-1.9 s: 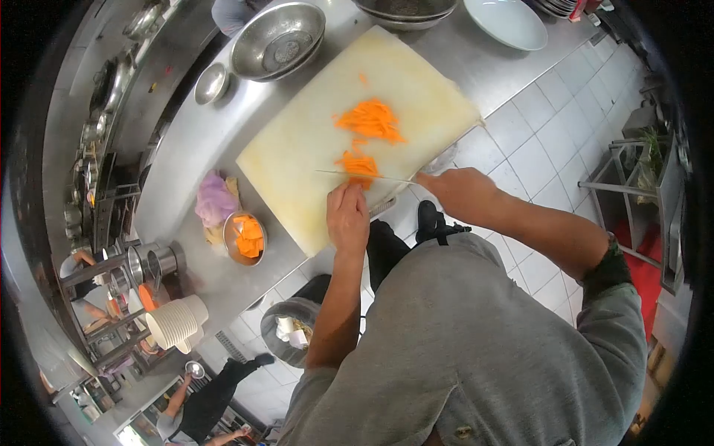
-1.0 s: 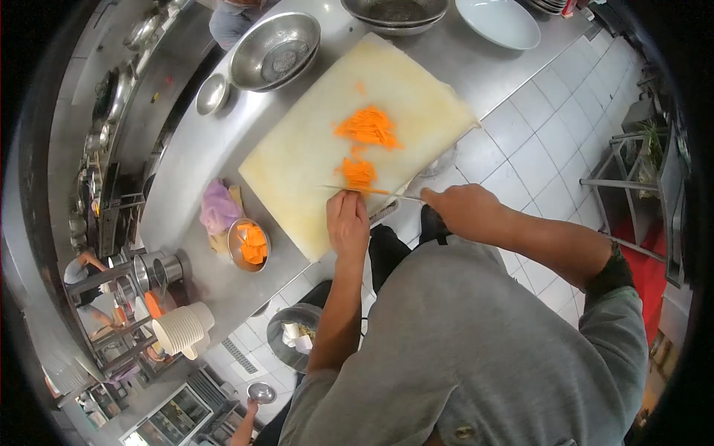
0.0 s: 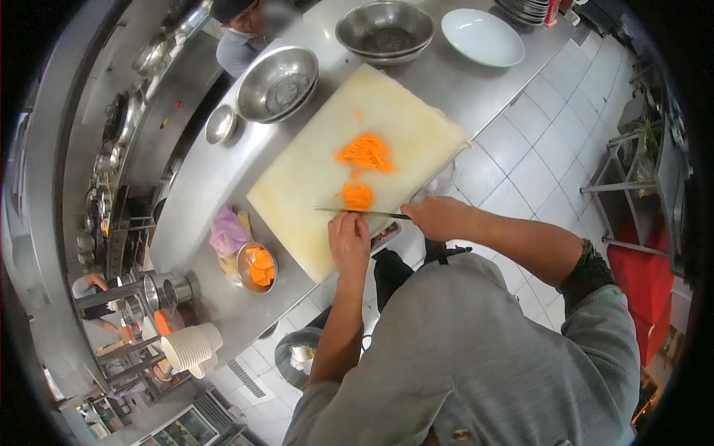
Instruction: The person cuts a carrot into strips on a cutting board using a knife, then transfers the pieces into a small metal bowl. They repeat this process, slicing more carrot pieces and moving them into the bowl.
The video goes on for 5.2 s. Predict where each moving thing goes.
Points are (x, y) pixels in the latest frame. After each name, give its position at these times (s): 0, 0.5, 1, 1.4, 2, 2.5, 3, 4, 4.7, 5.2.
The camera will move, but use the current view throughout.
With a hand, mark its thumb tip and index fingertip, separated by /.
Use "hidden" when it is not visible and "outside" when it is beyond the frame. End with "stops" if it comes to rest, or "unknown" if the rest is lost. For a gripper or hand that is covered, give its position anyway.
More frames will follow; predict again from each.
kitchen knife: (375, 213) (363, 239) (368, 181) (367, 216) (363, 234) (378, 192) (380, 203) (367, 207) (380, 215) (372, 212)
bunch of carrot slices: hidden hidden hidden hidden (244, 253) (355, 207) (357, 210) (351, 202) stops
left hand: (360, 219)/(357, 215) (255, 260)/(250, 254) (265, 263)/(254, 254) (248, 266)/(243, 264) (249, 252)/(242, 253) (350, 209)/(337, 196) (353, 220)/(355, 213) stops
right hand: (423, 223)/(416, 217) (419, 251)/(420, 243) (414, 196)/(412, 187) (417, 233)/(415, 224) (412, 246)/(413, 241) (424, 211)/(422, 201) (432, 214)/(418, 206) (423, 226)/(415, 217) (432, 236)/(418, 219) (422, 230)/(412, 218)

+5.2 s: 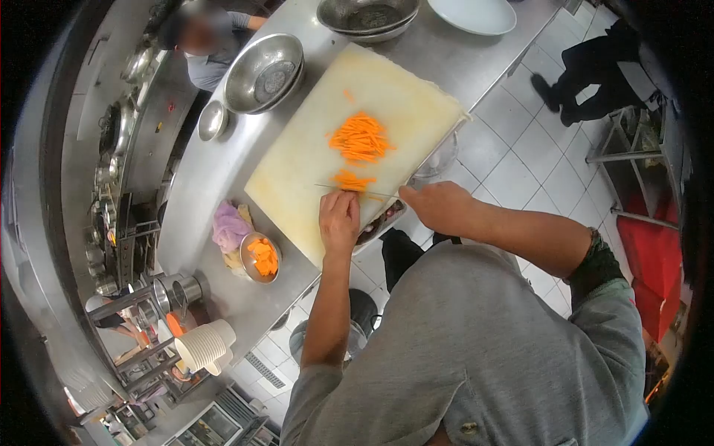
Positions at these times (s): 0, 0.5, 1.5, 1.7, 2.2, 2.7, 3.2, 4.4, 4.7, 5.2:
kitchen knife: (370, 193) (367, 166) (372, 165) (373, 165) (374, 186) (375, 195) (365, 196) (369, 203) (362, 173) (349, 229)
bunch of carrot slices: (353, 183) (351, 156) hidden hidden hidden hidden hidden hidden hidden hidden
bunch of carrot slices: hidden hidden (251, 267) (267, 248) (350, 193) (350, 198) (346, 196) (345, 191) hidden hidden
left hand: (352, 199)/(353, 197) (351, 179)/(350, 172) (251, 271)/(246, 264) (264, 249)/(261, 241) (346, 209)/(343, 201) (344, 203)/(345, 201) (344, 203)/(344, 201) (345, 207)/(345, 204) (345, 197)/(344, 193) (272, 266)/(262, 263)
right hand: (424, 208)/(413, 195) (416, 178)/(408, 170) (422, 183)/(423, 172) (423, 182)/(421, 171) (434, 197)/(428, 189) (442, 206)/(428, 194) (426, 209)/(416, 199) (425, 220)/(413, 207) (409, 191)/(405, 181) (401, 236)/(399, 226)

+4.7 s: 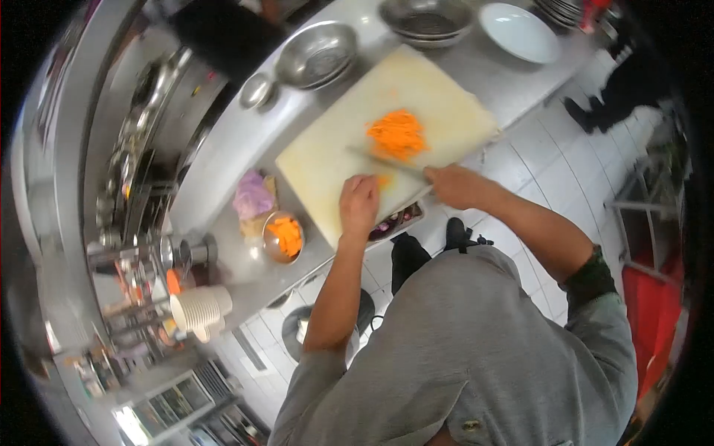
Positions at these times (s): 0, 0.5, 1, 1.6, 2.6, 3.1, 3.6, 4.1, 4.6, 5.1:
kitchen knife: (395, 164) (373, 214) (383, 205) (387, 194) (412, 167) (426, 183) (421, 185) (422, 184) (413, 185) (412, 188)
bunch of carrot slices: hidden hidden hidden (275, 223) (397, 180) (397, 181) (398, 182) (396, 173) stops
left hand: (374, 183)/(375, 179) (287, 239)/(278, 234) (282, 231)/(272, 230) (273, 231)/(270, 229) (394, 190)/(391, 172) (396, 190)/(395, 185) stops
right hand: (436, 189)/(433, 180) (422, 230)/(420, 220) (427, 219)/(428, 211) (435, 204)/(435, 196) (464, 190)/(457, 181) (484, 205)/(472, 190) (476, 207)/(465, 195) (476, 207)/(464, 193) (463, 207)/(455, 199) (463, 214)/(453, 202)

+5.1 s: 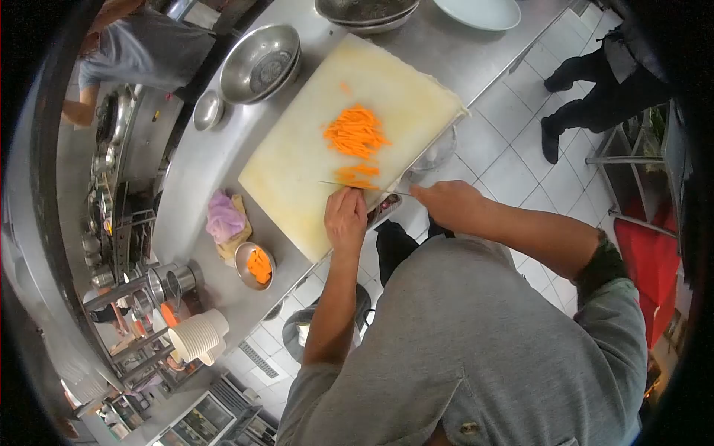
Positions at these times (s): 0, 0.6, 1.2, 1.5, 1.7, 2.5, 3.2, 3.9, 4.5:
kitchen knife: (377, 190) (366, 158) (354, 188) (357, 195) (361, 194) (365, 178) (365, 186) (352, 191) (364, 193)
bunch of carrot slices: hidden hidden hidden (250, 267) (253, 260) (299, 223) (346, 192) (343, 188) (341, 186)
left hand: (357, 195)/(358, 193) (272, 227)/(265, 218) (267, 271)/(254, 269) (254, 271)/(246, 267) (260, 267)/(251, 262) (296, 214)/(299, 210) (348, 208)/(347, 199) (347, 201)/(347, 196) (347, 201)/(346, 197)
right hand: (435, 208)/(423, 197) (428, 180)/(422, 169) (412, 203)/(410, 192) (414, 210)/(416, 201) (416, 208)/(415, 200) (416, 192)/(415, 183) (421, 197)/(411, 187) (416, 205)/(403, 192) (421, 208)/(410, 197)

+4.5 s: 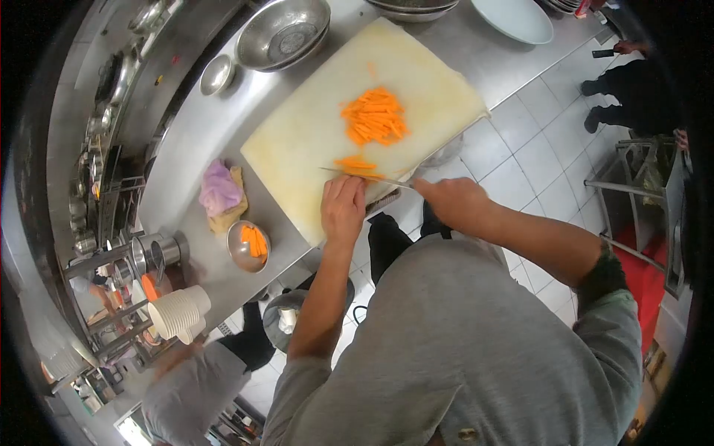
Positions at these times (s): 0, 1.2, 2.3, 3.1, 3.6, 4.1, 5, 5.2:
kitchen knife: (379, 178) (366, 181) (389, 170) (381, 165) (368, 186) (371, 144) (370, 168) (376, 161)
bunch of carrot slices: hidden hidden hidden hidden hidden (255, 233) (340, 165) (356, 171)
left hand: (360, 185)/(359, 181) (359, 190)/(360, 188) (363, 174)/(362, 168) (361, 173)/(361, 167) (282, 191)/(280, 188) (258, 240)/(251, 241) (351, 173)/(334, 169) (355, 186)/(335, 173)
right hand: (437, 202)/(426, 189) (421, 198)/(411, 187) (456, 187)/(436, 171) (440, 182)/(433, 174) (430, 208)/(428, 198) (417, 164)/(409, 153) (415, 187)/(411, 179) (430, 182)/(426, 171)

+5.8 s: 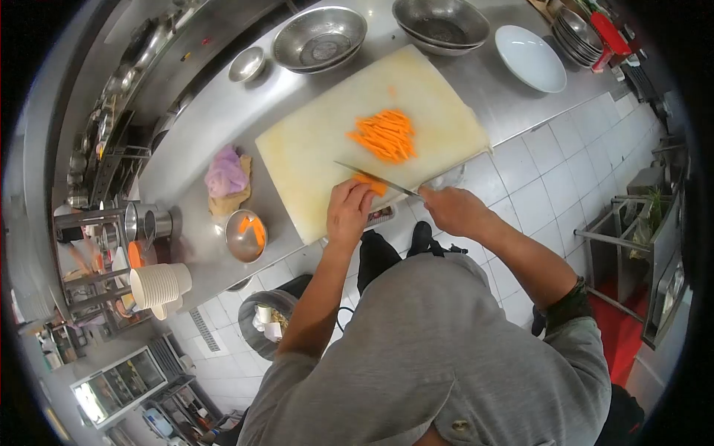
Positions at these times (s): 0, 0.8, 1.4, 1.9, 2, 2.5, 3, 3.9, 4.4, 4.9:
kitchen knife: (383, 182) (390, 189) (379, 186) (369, 184) (367, 176) (387, 194) (370, 182) (373, 190) (390, 162) (365, 189)
bunch of carrot slices: (370, 184) (366, 179) (369, 175) (369, 174) (369, 174) (366, 173) (366, 171) (368, 173) (373, 144) hidden
left hand: (369, 195)/(367, 186) (360, 189)/(359, 184) (361, 189)/(361, 184) (360, 191)/(361, 186) (360, 191)/(361, 186) (360, 193)/(360, 188) (360, 191)/(361, 188) (361, 193)/(362, 190) (364, 176)/(364, 168) (235, 239)/(229, 234)
right hand: (437, 207)/(429, 195) (448, 220)/(438, 204) (428, 214)/(423, 203) (413, 210)/(410, 198) (412, 206)/(408, 194) (446, 231)/(436, 212) (420, 216)/(411, 195) (420, 219)/(414, 207) (431, 197)/(424, 183) (414, 214)/(408, 203)

